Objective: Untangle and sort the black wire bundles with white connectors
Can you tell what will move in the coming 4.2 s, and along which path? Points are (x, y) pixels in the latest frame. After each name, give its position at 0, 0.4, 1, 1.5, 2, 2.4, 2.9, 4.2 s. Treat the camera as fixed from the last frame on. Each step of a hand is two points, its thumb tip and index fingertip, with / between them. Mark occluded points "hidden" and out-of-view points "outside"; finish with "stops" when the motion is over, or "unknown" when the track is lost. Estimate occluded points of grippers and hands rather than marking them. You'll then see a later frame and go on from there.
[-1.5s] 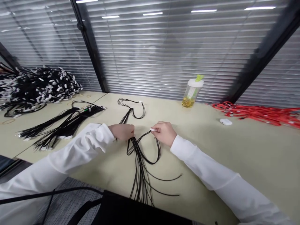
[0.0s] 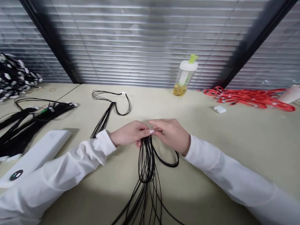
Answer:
black wire bundle with white connectors: (148, 150) (151, 147) (161, 131) (159, 133) (160, 134) (161, 140) (156, 151) (160, 153)
left hand: (155, 132)/(148, 138) (151, 127)/(147, 132) (147, 123)/(145, 129) (143, 124)/(145, 130) (147, 123)/(148, 132) (154, 128)/(151, 136) (154, 129)/(154, 139) (149, 131)/(150, 138)
right hand: (154, 130)/(147, 125) (156, 127)/(151, 119) (141, 153)/(147, 154) (138, 166)/(136, 160) (187, 131)/(201, 143) (171, 136)/(172, 146) (159, 159)/(167, 166) (154, 145)/(153, 132)

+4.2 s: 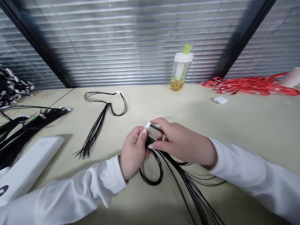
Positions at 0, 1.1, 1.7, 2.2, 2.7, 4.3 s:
black wire bundle with white connectors: (160, 153) (166, 156) (161, 155) (163, 158) (155, 151) (152, 156)
left hand: (147, 129)/(149, 137) (149, 128)/(153, 145) (151, 129)/(155, 149) (153, 132)/(152, 152) (142, 124)/(143, 146) (138, 123)/(147, 143)
right hand: (152, 144)/(151, 130) (159, 151)/(148, 142) (155, 139)/(150, 140) unknown

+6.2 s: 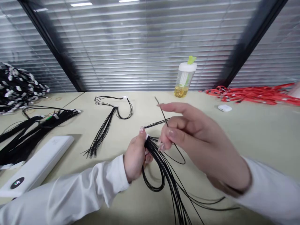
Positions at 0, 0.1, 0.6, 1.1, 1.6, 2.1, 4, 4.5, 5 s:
right hand: (167, 128)/(162, 110) (164, 127)/(158, 115) (164, 131)/(167, 139) (164, 132)/(164, 139) (161, 136)/(159, 138) (161, 134)/(160, 137) (171, 151)/(175, 158) unknown

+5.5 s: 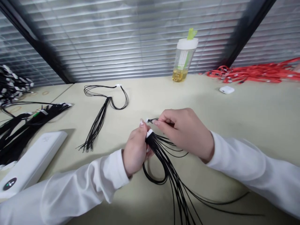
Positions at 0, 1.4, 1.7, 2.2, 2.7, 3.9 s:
black wire bundle with white connectors: (158, 149) (154, 146) (150, 142) (153, 134) (158, 135) (147, 144)
left hand: (146, 119)/(148, 140) (139, 117)/(145, 137) (136, 118)/(140, 136) (137, 117)/(147, 133) (141, 115)/(150, 127) (139, 117)/(138, 134)
right hand: (157, 121)/(163, 130) (169, 128)/(184, 139) (166, 133)/(172, 143) (151, 138)/(160, 142) (160, 136)/(171, 143) unknown

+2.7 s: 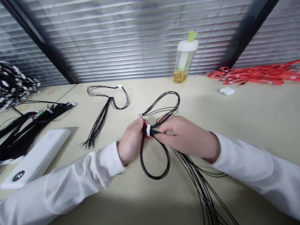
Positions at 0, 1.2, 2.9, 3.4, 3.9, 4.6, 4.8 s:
black wire bundle with white connectors: (156, 134) (146, 143) (150, 148) (150, 141) (145, 141) (150, 145) (150, 145)
left hand: (141, 114)/(149, 126) (139, 116)/(136, 133) (146, 116)/(146, 136) (144, 115)/(144, 131) (140, 113)/(144, 128) (146, 117)/(145, 130) (146, 118)/(146, 132)

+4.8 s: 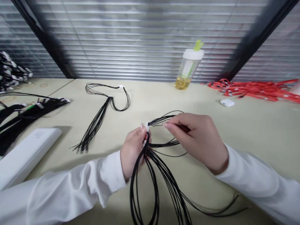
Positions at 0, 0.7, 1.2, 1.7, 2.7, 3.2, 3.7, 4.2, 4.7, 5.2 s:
black wire bundle with white connectors: (153, 156) (155, 160) (154, 157) (154, 156) (154, 155) (153, 153) (155, 159) (156, 162) (160, 166) (161, 167)
left hand: (150, 126)/(148, 140) (151, 128)/(149, 143) (150, 124)/(148, 137) (148, 125)/(149, 138) (149, 125)/(148, 137) (149, 122)/(147, 134) (150, 127)/(152, 139) (150, 128)/(152, 143) (155, 134)/(156, 149) (156, 134)/(156, 150)
right hand: (167, 125)/(165, 129) (164, 130)/(163, 134) (182, 145)/(195, 159) (163, 152)/(178, 169) (186, 155)/(180, 164) unknown

